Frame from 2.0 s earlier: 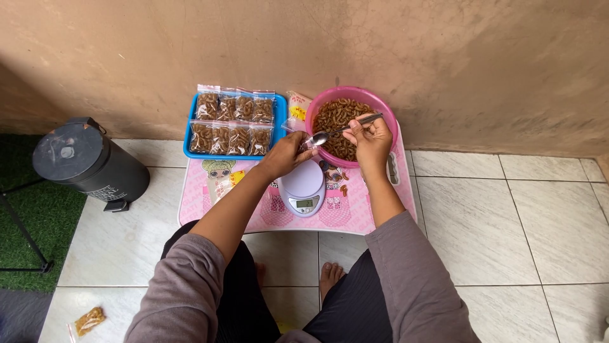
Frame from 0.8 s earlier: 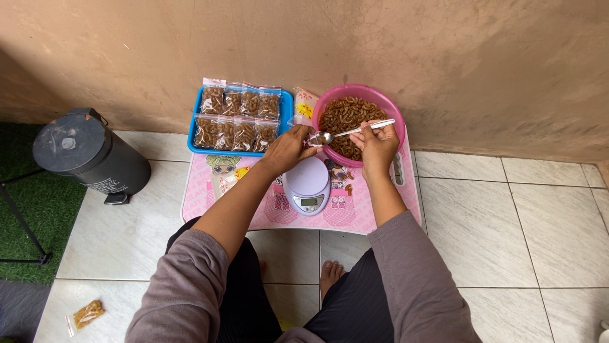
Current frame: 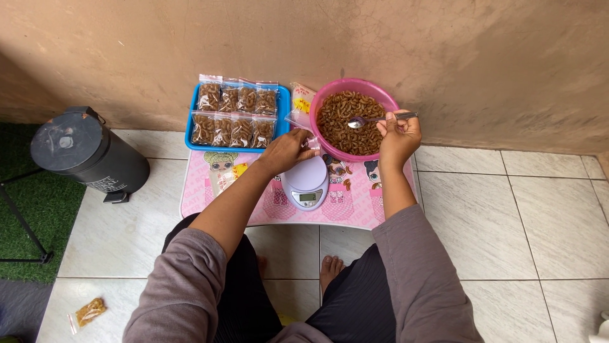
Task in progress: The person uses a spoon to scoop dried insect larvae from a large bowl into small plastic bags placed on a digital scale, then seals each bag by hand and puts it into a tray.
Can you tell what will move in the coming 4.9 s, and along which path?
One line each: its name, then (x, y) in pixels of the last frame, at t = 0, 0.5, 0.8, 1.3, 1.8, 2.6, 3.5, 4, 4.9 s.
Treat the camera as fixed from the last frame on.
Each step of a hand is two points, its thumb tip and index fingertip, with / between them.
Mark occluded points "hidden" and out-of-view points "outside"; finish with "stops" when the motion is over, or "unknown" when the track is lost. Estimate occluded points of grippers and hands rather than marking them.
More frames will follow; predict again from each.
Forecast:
metal spoon: (379, 119) (387, 121) (391, 121) (391, 121) (392, 120) (370, 131) (368, 135) stops
small clear zip bag of larvae: (310, 146) (310, 161) (298, 167) stops
left hand: (317, 154)/(310, 139) (318, 170)/(312, 153) (307, 151)/(300, 134) (276, 118)/(268, 111) (282, 121)/(273, 115) (293, 127)/(283, 119) (295, 133)/(285, 125) (297, 136)/(289, 128) (296, 141)/(290, 132)
right hand: (391, 113)/(396, 112) (403, 113)/(409, 113) (408, 113)/(413, 112) (408, 113)/(414, 112) (409, 113)/(414, 112) (377, 122)/(382, 119) (382, 125)/(386, 124) (373, 130)/(377, 128) (378, 128)/(381, 127)

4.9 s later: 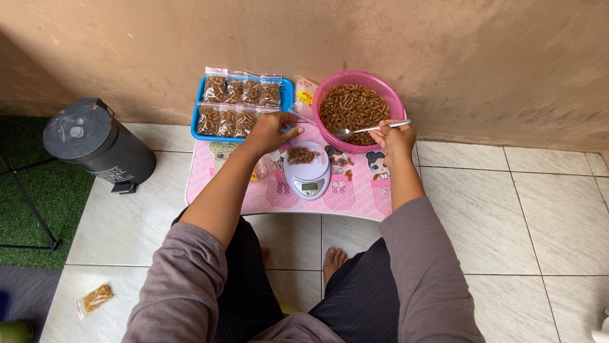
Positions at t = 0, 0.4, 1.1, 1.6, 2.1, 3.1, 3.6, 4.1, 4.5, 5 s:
metal spoon: (371, 129) (368, 131) (372, 127) (373, 124) (359, 129) (369, 126) (373, 125) (375, 126) (374, 129) (364, 117)
small clear zip bag of larvae: (304, 155) (304, 155) (307, 154) (316, 153) (315, 148) (314, 153) (302, 155) stops
left hand: (302, 132)/(297, 124) (304, 135)/(299, 126) (315, 161)/(311, 141) (322, 163)/(315, 146) (321, 157)/(315, 141) (319, 165)/(315, 147) (302, 141)/(297, 124) (300, 138)/(294, 123) (300, 139)/(296, 125) (301, 141)/(299, 127)
right hand: (382, 121)/(386, 120) (374, 124)/(379, 122) (385, 119)/(389, 118) (384, 116)/(387, 116) (369, 119)/(374, 116) (381, 117)/(385, 116) (388, 116)/(391, 116) (388, 116)/(392, 116) (377, 124)/(380, 121) (360, 114)/(366, 112)

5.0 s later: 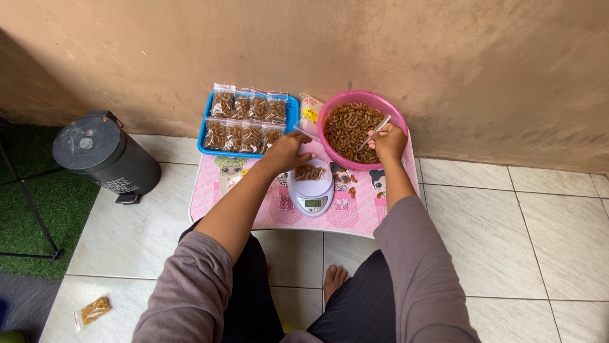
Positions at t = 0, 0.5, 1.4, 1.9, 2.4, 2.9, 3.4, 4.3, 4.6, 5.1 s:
metal spoon: (374, 134) (352, 119) (353, 109) stops
small clear zip bag of larvae: (308, 172) (311, 166) (314, 142) (313, 120) (318, 122) stops
left hand: (313, 157)/(311, 143) (317, 174)/(314, 154) (326, 143)/(318, 133) (331, 129)/(324, 115) (322, 115)/(319, 111) (325, 114)/(323, 112) (324, 113)/(321, 113) stops
right hand: (371, 131)/(377, 129) (351, 120)/(355, 119) (330, 142)/(334, 128) (310, 136)/(315, 125) (310, 131)/(313, 117) (317, 119)/(321, 113) (320, 115)/(320, 113) (325, 116)/(325, 113) (322, 116)/(324, 111) (327, 116)/(328, 112)

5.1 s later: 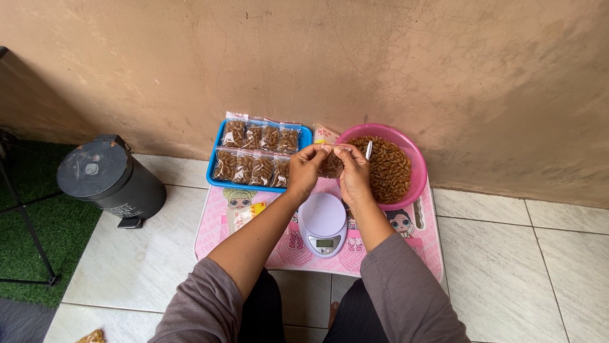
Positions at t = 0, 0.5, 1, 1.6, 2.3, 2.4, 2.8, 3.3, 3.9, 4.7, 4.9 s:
small clear zip bag of larvae: (330, 163) (331, 162) (331, 160) (328, 159) (293, 136) (282, 135) (271, 137) (273, 138) (262, 126) stops
left hand: (330, 147)/(334, 149) (327, 142)/(336, 147) (325, 142)/(332, 146) (318, 140)/(325, 142) (292, 151)/(287, 149) (281, 147)/(276, 148) (269, 150)/(266, 146) (269, 152)/(263, 149) (282, 194)/(276, 183) (278, 215)/(276, 184) (278, 215)/(275, 184)
right hand: (336, 150)/(337, 145) (338, 148)/(337, 145) (342, 146)/(338, 144) (339, 145)/(335, 139) (293, 138)/(297, 131) (282, 141)/(287, 131) (275, 139)/(285, 131) (282, 142)/(288, 135) (306, 193)/(300, 184) (298, 194)/(293, 188) (297, 192)/(293, 188)

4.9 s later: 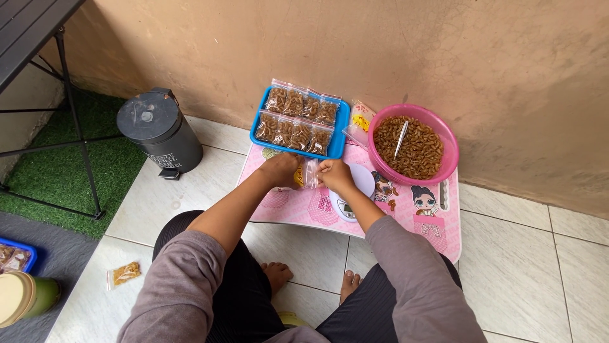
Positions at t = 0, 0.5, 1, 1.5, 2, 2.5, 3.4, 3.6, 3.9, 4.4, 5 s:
metal spoon: (401, 139) (401, 139) (401, 139) (401, 139) (401, 139) (401, 139) (401, 139) (401, 139) (401, 139) (412, 144) (412, 146)
small clear zip bag: (312, 173) (343, 154) (373, 142) (373, 141) (378, 144) (374, 140) (370, 147) (370, 146) (366, 147) (366, 142) (355, 133)
left hand: (298, 195)/(299, 165) (320, 184)/(310, 153) (380, 159)/(384, 122) (380, 150)/(386, 124) (383, 159)/(389, 124) (386, 142)/(376, 144) (370, 146)/(365, 147) (371, 146)/(367, 146) (371, 156)/(382, 135) (370, 148)/(373, 134) (362, 139)/(362, 123)
right hand: (319, 176)/(316, 171) (357, 156)/(359, 148) (376, 142)/(386, 136) (387, 136)/(393, 133) (381, 146)/(383, 134) (383, 141)/(390, 136) (380, 146)/(372, 140) (372, 150)/(372, 143) (371, 151)/(373, 146) (410, 144)/(408, 139) (401, 149)/(403, 151)

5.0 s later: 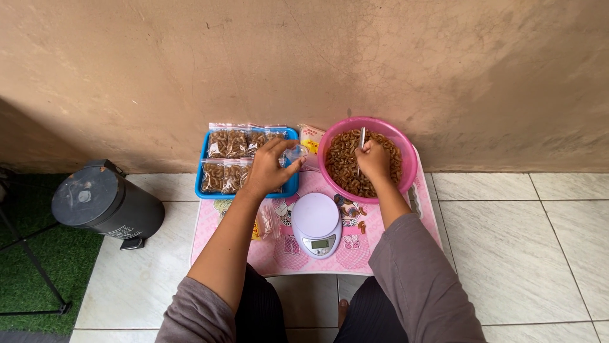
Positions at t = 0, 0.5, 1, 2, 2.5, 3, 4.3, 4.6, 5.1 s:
metal spoon: (361, 151) (375, 148) (368, 156) (356, 147) (358, 147) (357, 146) (367, 151) (363, 154) (363, 146)
small clear zip bag: (294, 155) (309, 166) (309, 167) (315, 169) stops
left hand: (302, 160)/(298, 144) (314, 173)/(313, 157) (317, 172)/(316, 156) stops
right hand: (355, 153)/(358, 155) (381, 142)/(384, 140) (372, 149)/(375, 149) (365, 139)/(368, 137) (366, 138)/(370, 136) (367, 137)/(370, 135) (369, 148)/(371, 145) (370, 147)/(373, 145) (375, 137)/(379, 136)

